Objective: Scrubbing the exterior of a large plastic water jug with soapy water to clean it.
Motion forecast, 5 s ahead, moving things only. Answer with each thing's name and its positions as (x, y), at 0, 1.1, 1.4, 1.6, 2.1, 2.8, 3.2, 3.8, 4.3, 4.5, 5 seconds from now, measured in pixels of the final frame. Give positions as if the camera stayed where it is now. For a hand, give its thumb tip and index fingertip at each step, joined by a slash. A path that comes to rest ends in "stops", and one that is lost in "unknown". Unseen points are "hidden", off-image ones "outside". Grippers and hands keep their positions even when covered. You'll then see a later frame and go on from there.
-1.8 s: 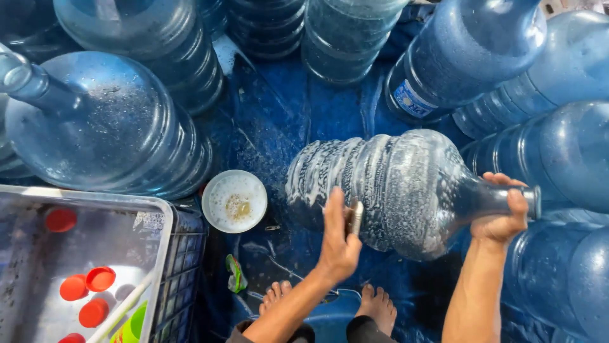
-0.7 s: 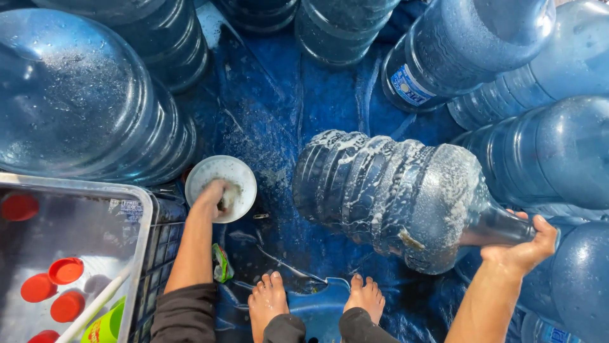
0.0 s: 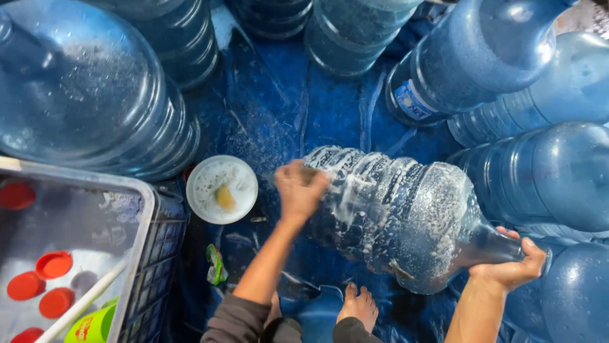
large blue water jug with red Vit label: (400, 215) (401, 196) (400, 198) (400, 197) (402, 220) (403, 216) (406, 210) (402, 204) (401, 200) (404, 203) (397, 216)
scrubbing sponge: (310, 177) (295, 163) (317, 180) (373, 209) (338, 183) (314, 175) (312, 177) (226, 182) (333, 174) (385, 191) (314, 147)
left hand: (336, 177)/(313, 165) (320, 167)/(294, 158) (334, 178)/(304, 160) (380, 198)/(344, 162) (362, 183)/(334, 158) (339, 176)/(314, 157) (338, 178)/(307, 161) (247, 174)/(201, 177) (350, 176)/(332, 156) (393, 194)/(382, 174) (341, 150)/(329, 151)
right hand: (527, 239)/(518, 235) (527, 225)/(518, 229) (524, 222)/(515, 224) (529, 240)/(519, 223) (536, 242)/(528, 245) (534, 232)/(523, 233) (542, 225)/(520, 225) (535, 246)/(527, 242) (530, 243)/(514, 244) (532, 245)/(516, 244) (519, 250)/(515, 247)

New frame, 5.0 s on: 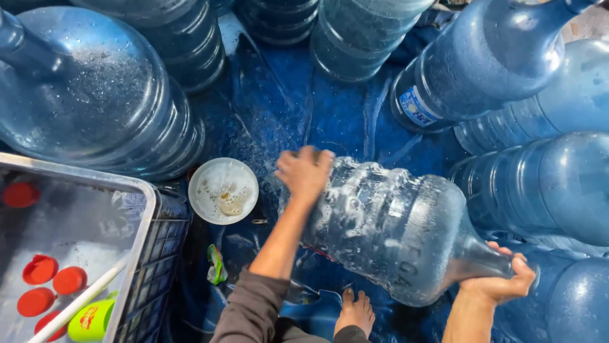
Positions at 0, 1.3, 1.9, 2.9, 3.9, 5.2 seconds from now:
large blue water jug with red Vit label: (395, 227) (384, 240) (394, 239) (389, 216) (399, 222) (401, 224)
scrubbing sponge: (312, 156) hidden hidden hidden (296, 232) (294, 215)
left hand: (338, 160)/(327, 160) (342, 178)/(345, 168) (334, 167)/(337, 167) (371, 171)/(371, 149) (305, 230)/(301, 217) (308, 220)/(305, 197)
right hand: (519, 266)/(516, 263) (514, 269)/(514, 249) (517, 252)/(516, 245) (522, 240)/(524, 237) (532, 258)/(518, 257) (530, 257)/(517, 257)

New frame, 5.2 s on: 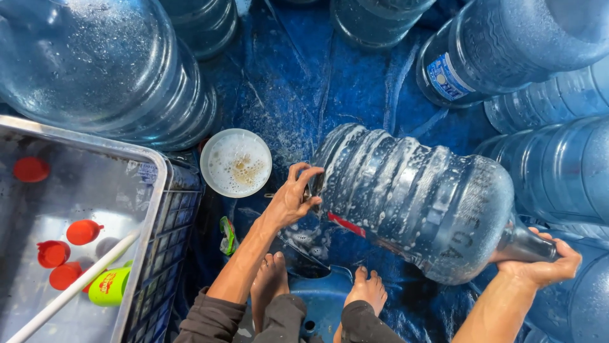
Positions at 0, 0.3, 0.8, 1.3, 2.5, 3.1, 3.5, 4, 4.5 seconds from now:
large blue water jug with red Vit label: (421, 204) (424, 204) (422, 204) (421, 201) (416, 199) (410, 199) stops
scrubbing sponge: (308, 191) (313, 211) (313, 208) (306, 200) (300, 220) (301, 223) (296, 215) (290, 205) (293, 221)
left hand: (322, 196)/(320, 172) (326, 210)/(314, 184) (322, 203)/(315, 191) (319, 194)/(311, 193) (307, 192)/(302, 200) (303, 195)/(293, 203) (296, 197)/(290, 204) (295, 197)/(293, 193) (297, 191)/(297, 194)
right hand: (563, 246)/(548, 245) (561, 254)/(548, 255) (561, 257)/(548, 259) (562, 252)/(548, 250) (559, 250)/(549, 251) (556, 250)/(546, 251) (550, 241)/(541, 244) stops

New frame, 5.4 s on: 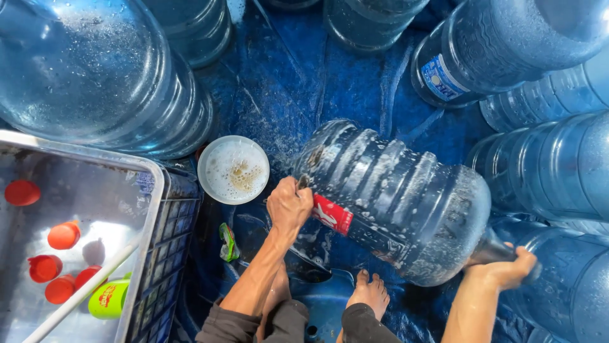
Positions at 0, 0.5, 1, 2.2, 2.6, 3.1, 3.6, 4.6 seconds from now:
large blue water jug with red Vit label: (398, 203) (388, 200) (390, 198) (386, 193) (386, 193) (386, 193) (385, 193) (382, 196)
left hand: (299, 192)/(294, 198) (331, 188)/(316, 169) (329, 178)/(319, 148) stops
right hand: (522, 248)/(511, 250) (459, 246)/(448, 254) (339, 156)/(332, 148) (335, 153)/(333, 150) (339, 153)/(337, 155) (340, 155)/(335, 151) (338, 152)/(336, 148) (342, 149)/(332, 147)

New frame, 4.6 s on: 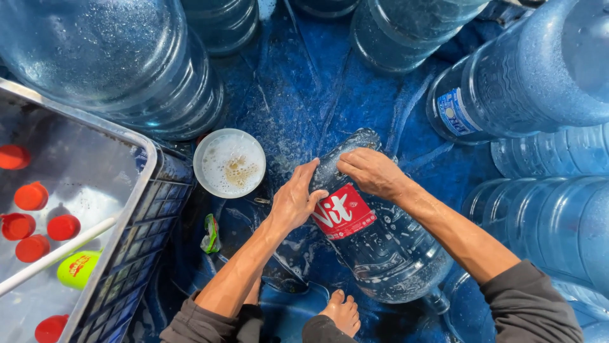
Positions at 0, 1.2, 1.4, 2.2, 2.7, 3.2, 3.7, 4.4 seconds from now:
left hand: (326, 192)/(318, 161) (324, 193)/(314, 162) (324, 195)/(314, 164) (322, 198)/(313, 166) (324, 197)/(314, 166) (325, 203)/(316, 170) (320, 206)/(310, 173) (318, 206)/(309, 175)
right hand: (346, 166)/(336, 162) (339, 181)/(340, 166) (340, 183)/(342, 166) (338, 181)/(339, 164) (339, 180)/(343, 165) (329, 185)/(348, 170) (322, 192)/(343, 175) (321, 195)/(342, 177)

